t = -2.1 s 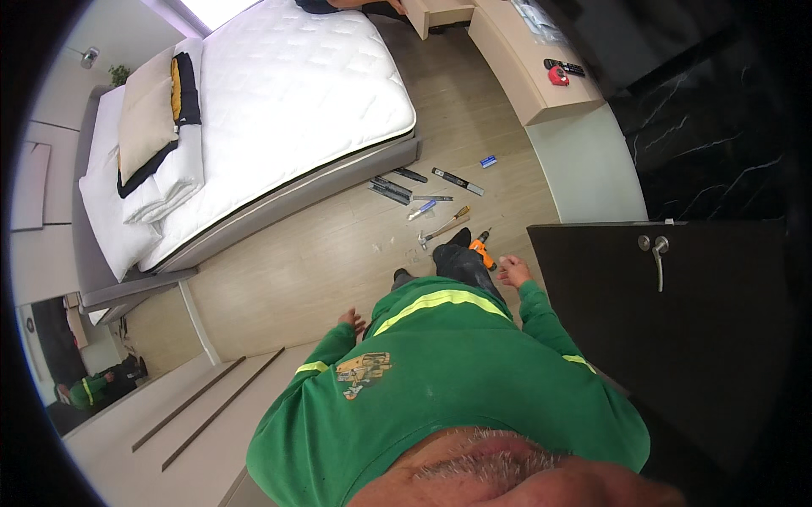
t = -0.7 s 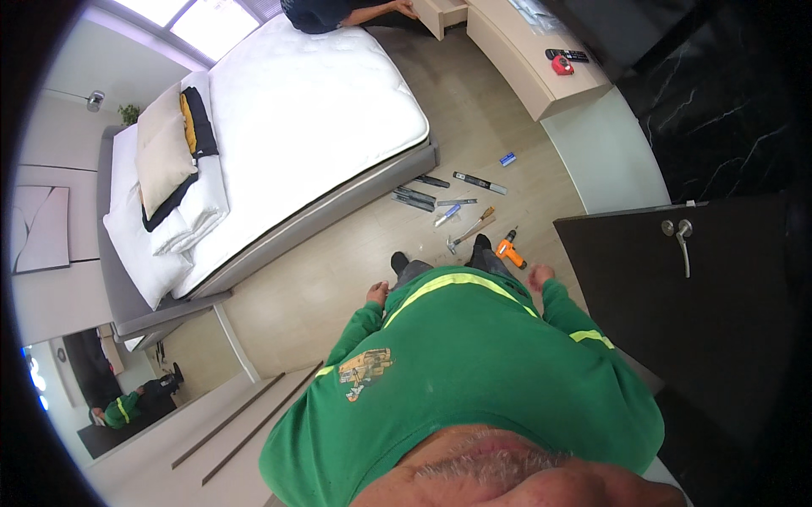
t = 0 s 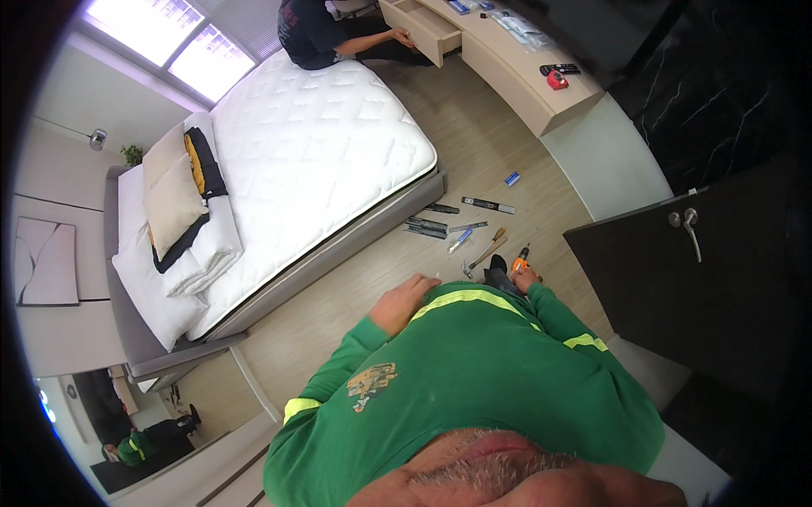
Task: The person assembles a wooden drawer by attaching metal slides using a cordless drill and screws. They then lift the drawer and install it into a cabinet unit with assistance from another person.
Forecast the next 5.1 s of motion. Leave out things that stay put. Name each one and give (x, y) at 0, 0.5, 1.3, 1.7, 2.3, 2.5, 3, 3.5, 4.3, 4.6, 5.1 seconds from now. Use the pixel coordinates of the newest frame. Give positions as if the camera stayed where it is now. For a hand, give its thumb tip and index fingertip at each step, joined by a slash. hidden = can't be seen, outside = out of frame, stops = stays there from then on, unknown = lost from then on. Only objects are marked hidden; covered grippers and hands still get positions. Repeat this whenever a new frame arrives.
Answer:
left hand: (429, 303)/(437, 281) (417, 319)/(419, 326) (431, 283)/(429, 266) (427, 285)/(425, 268) (429, 282)/(427, 265) (428, 285)/(426, 268) (425, 286)/(422, 270) (424, 287)/(423, 272) (417, 287)/(409, 283) (409, 290)/(405, 289) (397, 316)/(397, 316)
right hand: (512, 274)/(512, 280) (526, 294)/(527, 293) (516, 288)/(514, 288) (518, 286)/(518, 289) (520, 287)/(521, 290) (518, 285)/(517, 289) (516, 286)/(517, 290) (518, 285)/(518, 290) (516, 288)/(516, 289) stops

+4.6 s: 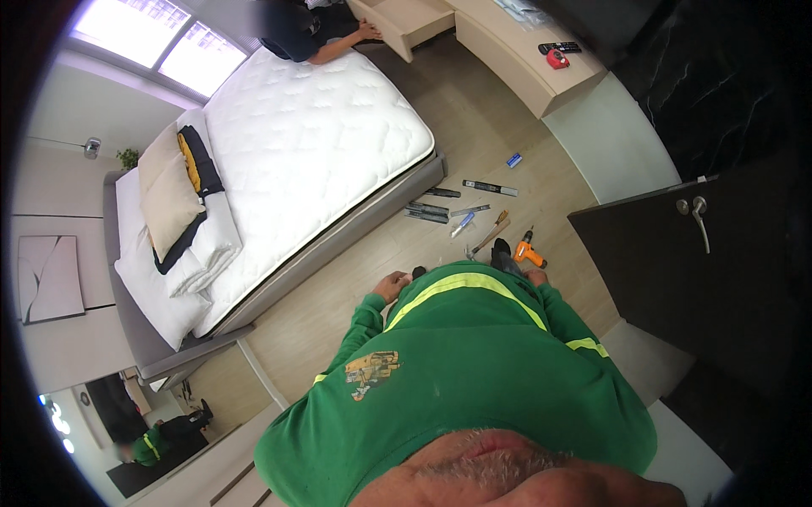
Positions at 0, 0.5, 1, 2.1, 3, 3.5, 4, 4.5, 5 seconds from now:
left hand: (410, 278)/(406, 277) (399, 303)/(400, 303) (401, 280)/(401, 283) (405, 273)/(404, 274) (400, 288)/(400, 287) (407, 274)/(405, 275) (402, 274)/(401, 276) (402, 285)/(400, 284) (408, 280)/(406, 278)
right hand: (521, 275)/(522, 275) (523, 276)/(522, 272) (518, 272)/(517, 270) (487, 139)/(485, 136) (501, 247)/(507, 249) (520, 300)/(523, 304) (519, 290)/(521, 294) stops

